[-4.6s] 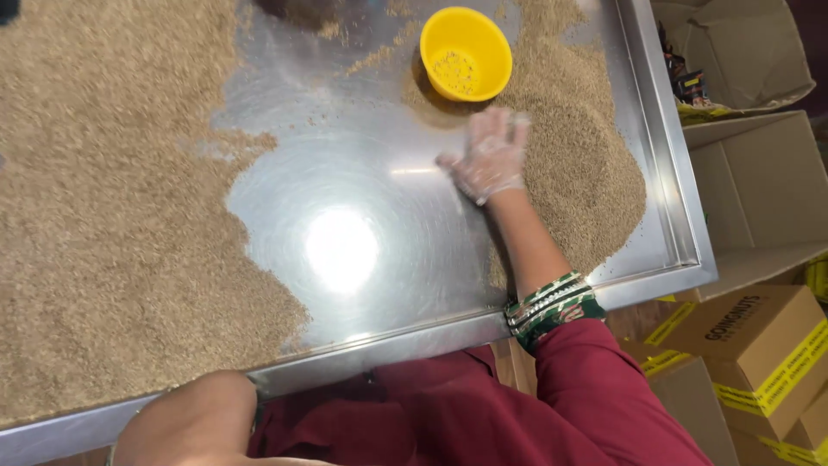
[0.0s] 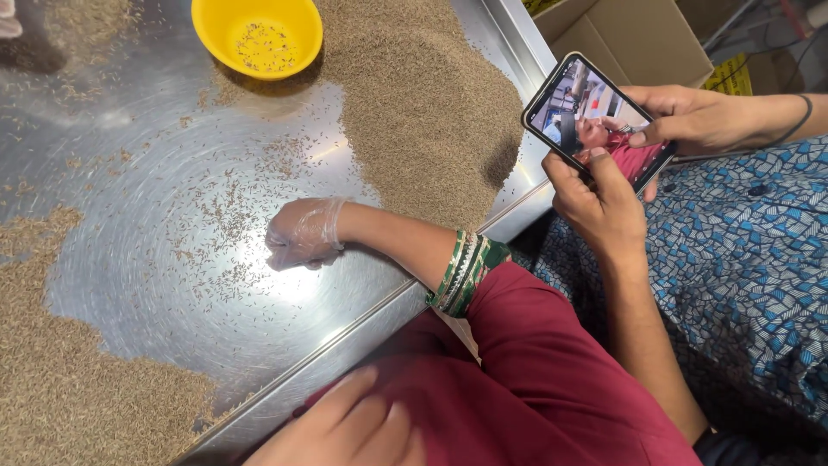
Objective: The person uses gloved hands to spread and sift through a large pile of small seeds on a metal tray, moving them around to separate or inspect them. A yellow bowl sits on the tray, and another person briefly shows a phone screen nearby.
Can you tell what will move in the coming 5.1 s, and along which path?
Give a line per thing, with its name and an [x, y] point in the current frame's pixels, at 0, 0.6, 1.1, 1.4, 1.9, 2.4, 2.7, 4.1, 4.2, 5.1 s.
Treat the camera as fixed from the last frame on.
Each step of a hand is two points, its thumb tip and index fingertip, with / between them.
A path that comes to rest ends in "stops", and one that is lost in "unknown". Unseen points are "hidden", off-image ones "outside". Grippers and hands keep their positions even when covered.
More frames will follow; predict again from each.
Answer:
right hand: [269, 267]/[304, 261] [272, 267]/[303, 260] [275, 266]/[310, 261] [274, 264]/[309, 262] [271, 267]/[307, 261] [275, 266]/[307, 263] [275, 267]/[307, 263] [231, 269]/[220, 267] [239, 300]/[226, 279] [234, 344]/[182, 285]

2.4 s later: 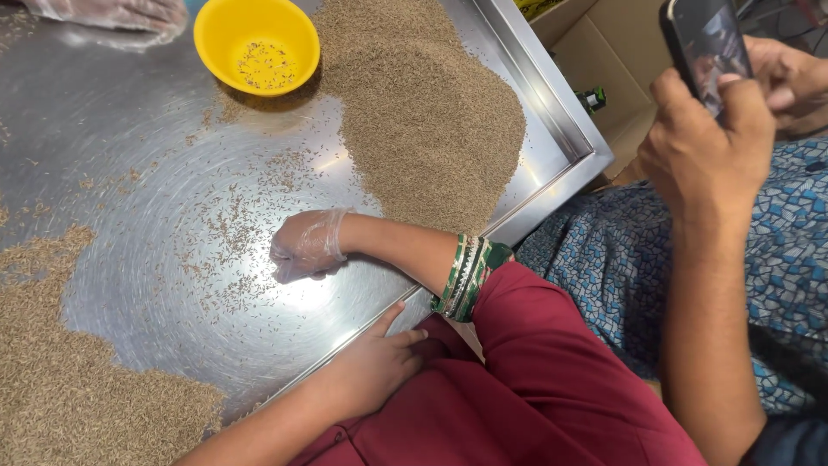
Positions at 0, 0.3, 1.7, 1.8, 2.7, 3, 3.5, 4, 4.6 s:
left hand: [405, 374]/[409, 365] [409, 372]/[413, 365] [412, 372]/[417, 369] [412, 374]/[416, 371] [407, 372]/[412, 369] [406, 373]/[412, 371] [404, 372]/[412, 370] [416, 369]/[415, 365] [416, 367]/[426, 363]
right hand: [279, 279]/[311, 276] [279, 280]/[310, 275] [236, 283]/[226, 282] [245, 313]/[232, 293] [241, 358]/[189, 301] [226, 286]/[217, 217] [232, 232]/[236, 166] [150, 229]/[151, 149] [303, 357]/[231, 306]

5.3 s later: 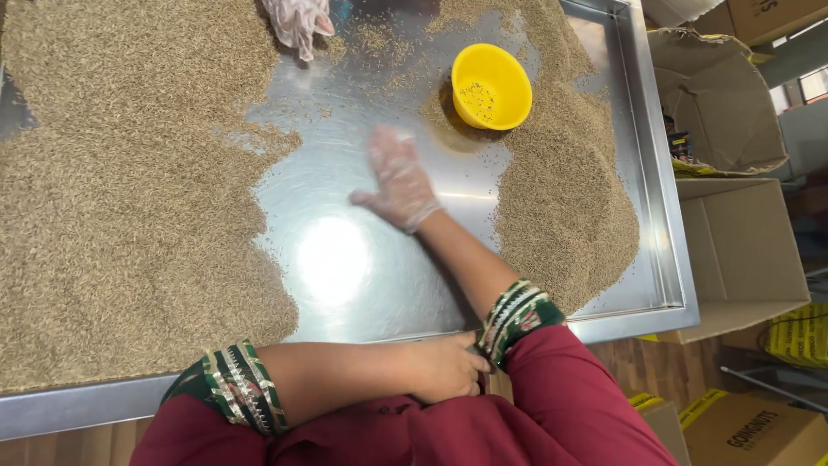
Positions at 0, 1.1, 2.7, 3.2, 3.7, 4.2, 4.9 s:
handful of small brown seeds: hidden hidden hidden hidden [587, 180] [462, 215] [444, 208]
left hand: [467, 389]/[469, 391] [349, 139]/[350, 116] [490, 82]/[486, 83] [494, 369]/[488, 370] [487, 396]/[488, 393] [490, 397]/[489, 396] [493, 401]/[491, 399]
right hand: [347, 197]/[365, 139] [417, 205]/[443, 155] [414, 201]/[438, 154] [450, 175]/[487, 139] [555, 198]/[549, 181] [474, 187]/[466, 175] [495, 214]/[476, 193]

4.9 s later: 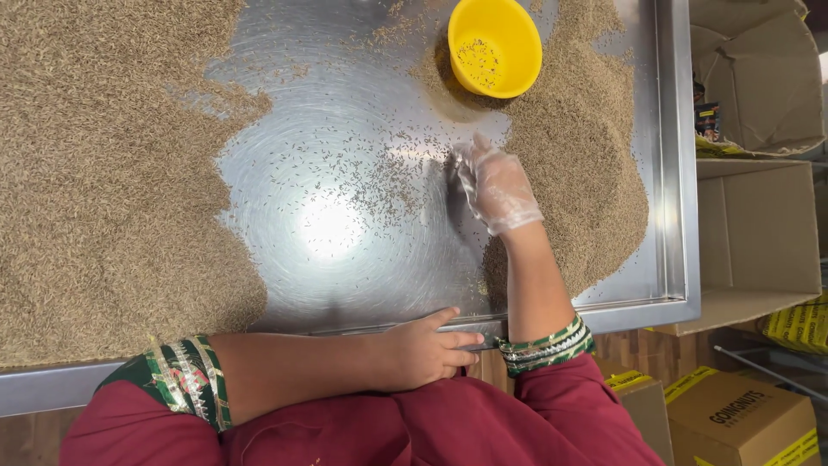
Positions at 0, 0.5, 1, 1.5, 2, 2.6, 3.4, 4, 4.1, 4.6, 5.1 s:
handful of small brown seeds: [382, 181] [382, 181] [382, 181] [382, 181] [382, 181] [382, 181] [382, 181] [382, 181] [373, 183] [375, 178] [390, 164]
left hand: [450, 373]/[451, 370] [458, 366]/[471, 365] [457, 375]/[458, 369] [446, 372]/[440, 368] [350, 191]/[351, 206] [345, 195]/[351, 211] [356, 185]/[357, 197] [263, 125]/[266, 113] [245, 107]/[240, 103] [254, 99]/[230, 91] [259, 95]/[240, 91]
right hand: [471, 178]/[453, 152] [361, 248]/[382, 261] [390, 226]/[387, 223] [394, 206]/[401, 201] [407, 207]/[400, 201] [409, 204]/[396, 194] [412, 200]/[398, 194] [391, 190]/[376, 204] [339, 266]/[345, 257] [324, 312]/[302, 255] [327, 292]/[306, 230]

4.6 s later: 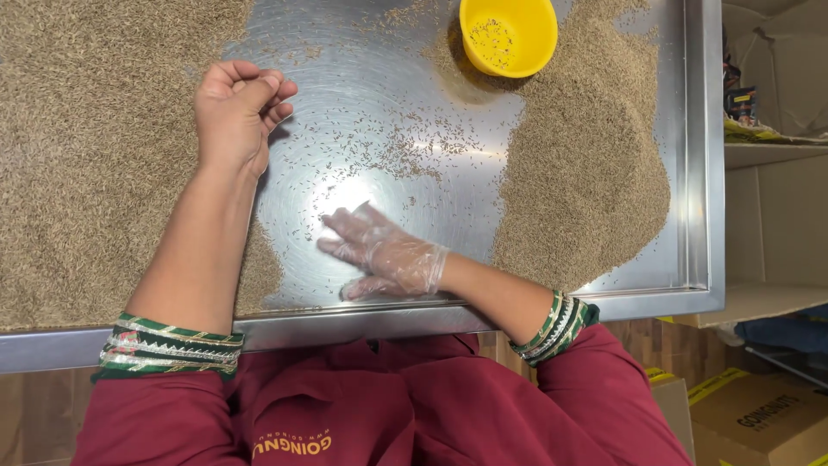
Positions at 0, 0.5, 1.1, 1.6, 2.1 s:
handful of small brown seeds: [395, 153] [408, 140] [469, 134] [469, 134] [369, 156]
left hand: [277, 79]/[254, 71] [281, 75]/[263, 71] [510, 18]/[521, 2] [342, 32]/outside [233, 122]/[198, 82]
right hand: [344, 288]/[323, 232] [347, 267]/[327, 208] [363, 260]/[346, 208] [415, 206]/[431, 230] [359, 252]/[355, 209]

